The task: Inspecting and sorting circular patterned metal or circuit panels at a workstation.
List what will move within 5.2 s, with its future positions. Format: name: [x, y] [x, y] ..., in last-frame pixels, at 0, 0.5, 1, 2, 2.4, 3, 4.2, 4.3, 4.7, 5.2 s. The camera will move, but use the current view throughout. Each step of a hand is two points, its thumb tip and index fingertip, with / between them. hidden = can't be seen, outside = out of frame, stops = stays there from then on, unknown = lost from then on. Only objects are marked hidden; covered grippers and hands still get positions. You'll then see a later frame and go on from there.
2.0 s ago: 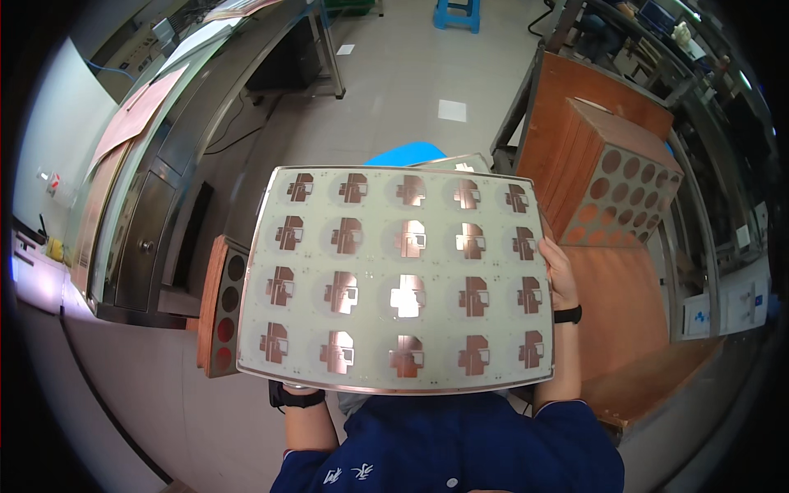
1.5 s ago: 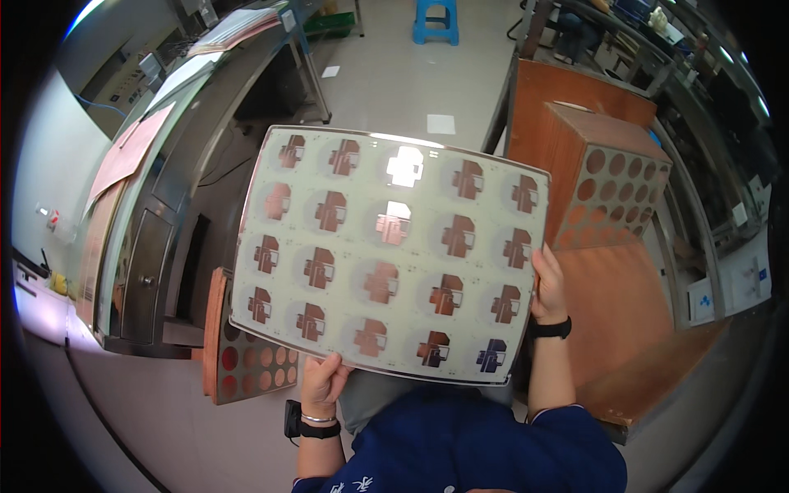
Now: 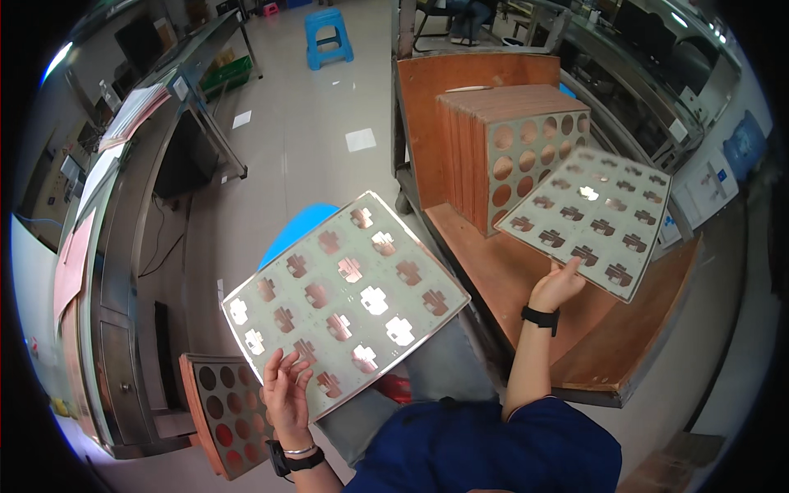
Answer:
green circuit panel with copper circles: [589, 219] [571, 226] [536, 161] stops
green circuit panel with copper circles: [343, 299] [343, 299] [343, 299] [331, 310] [278, 272] [311, 303] [318, 293] [311, 298] [283, 311] [325, 326]
left hand: [282, 374]/[277, 350] [285, 373]/[281, 351] [277, 384]/[276, 365] [264, 403]/[273, 396] [288, 374]/[285, 346] [270, 381]/[270, 360] [259, 389]/[265, 369] [240, 380]/[243, 361] [229, 381]/[224, 374] [236, 369]/[216, 341]
right hand: [579, 255]/[584, 246] [539, 244]/[547, 240] [482, 188]/[504, 174] [436, 254]/[423, 247] [420, 278]/[408, 259] [470, 245]/[436, 251] [442, 228]/[420, 226] [442, 230]/[422, 226] [478, 216]/[465, 197] [443, 222]/[417, 216]

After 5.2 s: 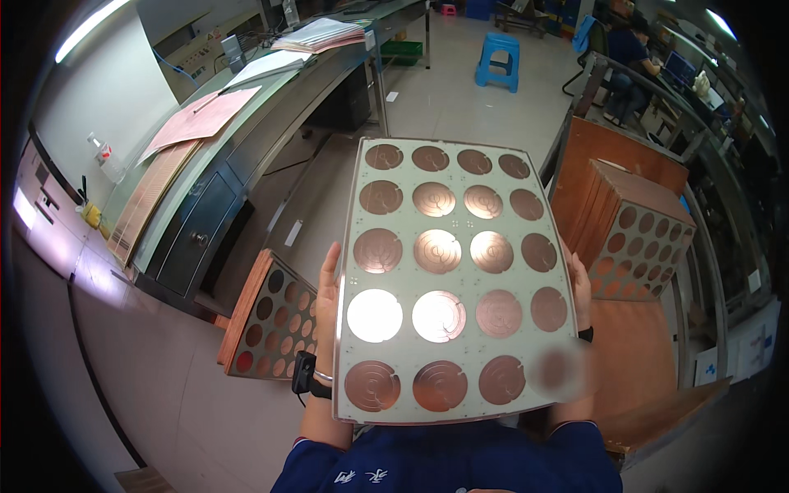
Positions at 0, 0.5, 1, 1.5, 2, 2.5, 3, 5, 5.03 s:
green circuit panel with copper circles: [459, 281] [443, 237] [458, 246] [451, 263] [448, 265] [443, 284] [435, 288] [620, 211] [636, 213]
left hand: [355, 276]/[345, 246] [344, 309]/[359, 288] [348, 313]/[350, 297] [326, 315]/[332, 307] [322, 320]/[328, 312] [310, 322]/[317, 317] [316, 320]/[323, 311] [301, 295]/[301, 276] [305, 296]/[305, 278]
right hand: [571, 254]/[556, 240] [544, 264]/[539, 245] [608, 285]/[599, 266] [593, 297]/[590, 280] [582, 300]/[581, 281] [577, 291]/[565, 292] [575, 287]/[571, 276] [638, 320]/[634, 305] [640, 322]/[638, 306]

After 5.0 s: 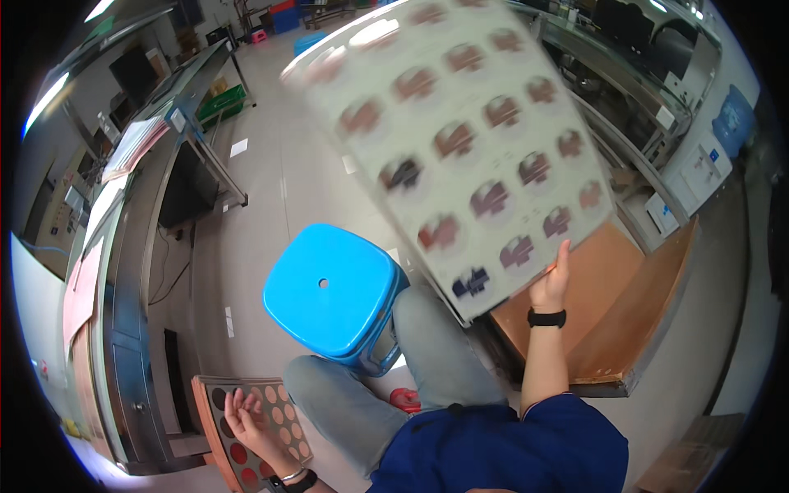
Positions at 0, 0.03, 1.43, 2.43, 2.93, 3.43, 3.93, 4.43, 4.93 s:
green circuit panel with copper circles: [469, 154] [487, 146] [530, 166] [522, 173] stops
bunch of green and copper circuit panels: [265, 431] [265, 431] [265, 431] [265, 431] [250, 426] [249, 427] [263, 424] [281, 415] [290, 398]
left hand: [235, 408]/[224, 391] [238, 406]/[229, 391] [255, 419]/[253, 408] [259, 473]/[234, 470] [260, 472]/[235, 470] [263, 473]/[237, 470] [278, 475]/[265, 476] [299, 468]/[292, 470] [320, 440]/[315, 443]
right hand: [555, 242]/[543, 227] [558, 243]/[547, 227] [475, 209]/[496, 190] [314, 340]/[295, 332] [333, 368]/[314, 364] [333, 370]/[314, 367] [309, 406]/[284, 402] [309, 450]/[291, 432] [295, 430]/[295, 423]

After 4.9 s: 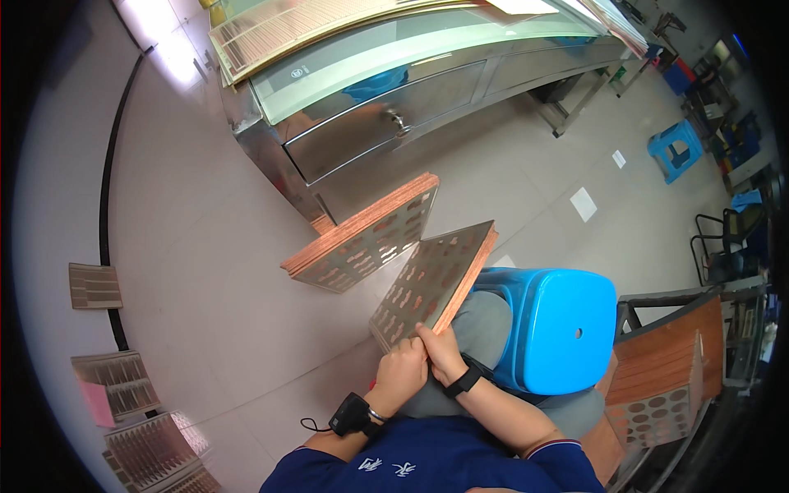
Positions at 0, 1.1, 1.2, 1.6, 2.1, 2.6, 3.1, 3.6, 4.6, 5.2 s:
bunch of green and copper circuit panels: [432, 283] [440, 337] [438, 331] [512, 310] [540, 335] [527, 325] [545, 342] [543, 346] [543, 345] [457, 407]
green circuit panel with copper circles: [424, 281] [437, 333] [435, 327] [515, 306] [547, 331] [536, 324] [551, 338] [550, 342] [550, 340] [562, 349]
left hand: [424, 356]/[417, 351] [372, 339]/[374, 344] [366, 336]/[368, 343] [390, 281]/[395, 298] [442, 293]/[449, 303] [439, 298]/[434, 302] [443, 308]/[437, 314] [446, 317]/[437, 318] [454, 321]/[456, 310] [442, 307]/[450, 299]
right hand: [419, 321]/[421, 311] [465, 369]/[461, 359] [475, 375]/[470, 362] [582, 376]/[575, 358] [596, 389]/[582, 386] [626, 394]/[621, 396] [594, 394]/[606, 380] [595, 395]/[605, 382] [594, 394]/[605, 381] [621, 405]/[623, 393]

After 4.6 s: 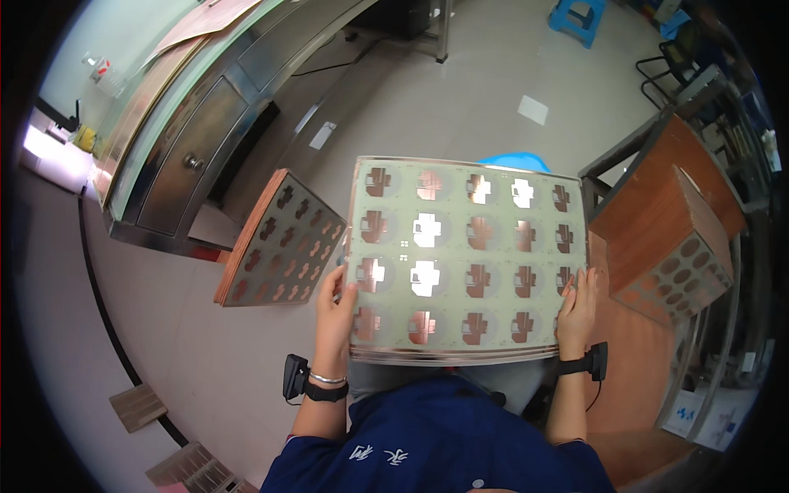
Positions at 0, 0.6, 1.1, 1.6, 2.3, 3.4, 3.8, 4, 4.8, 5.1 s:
bunch of green and copper circuit panels: [469, 265] [398, 363] stops
green circuit panel with copper circles: [472, 256] [480, 262] [508, 257] [495, 277] [495, 200] [519, 246] [532, 190] [505, 227] [465, 264] [469, 273]
left hand: [350, 283]/[352, 272] [323, 275]/[333, 265] [302, 265]/[305, 260] [314, 260]/[333, 244] [417, 282]/[412, 245] [348, 268]/[385, 243] [383, 288]/[386, 254] [348, 277]/[356, 249] [301, 273]/[311, 260] [290, 273]/[302, 260]
right hand: [575, 291]/[582, 271] [613, 291]/[611, 276] [652, 310]/[653, 292] [645, 299]/[630, 280] [578, 312]/[574, 288] [603, 284]/[591, 268] [587, 299]/[582, 275] [659, 306]/[650, 275] [620, 298]/[606, 276] [619, 299]/[608, 281]

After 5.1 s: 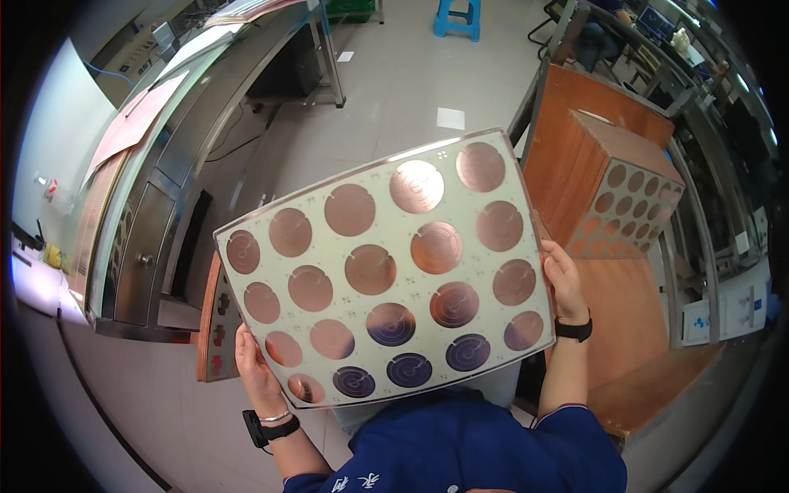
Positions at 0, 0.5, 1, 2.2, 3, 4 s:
bunch of green and copper circuit panels: [402, 367] [402, 367] [402, 367] [402, 367] [402, 367] [400, 273]
green circuit panel with copper circles: [382, 286] [408, 311] [389, 286] [384, 205] [655, 295] [615, 205]
left hand: [244, 332]/[250, 319] [237, 327]/[232, 309] [265, 333]/[267, 307] [310, 308]/[298, 276] [302, 308]/[305, 291] [265, 317]/[265, 307]
right hand: [547, 256]/[531, 244] [564, 240]/[561, 219] [549, 249]/[523, 243] [496, 314]/[489, 282] [622, 302]/[625, 295] [517, 270]/[517, 244]

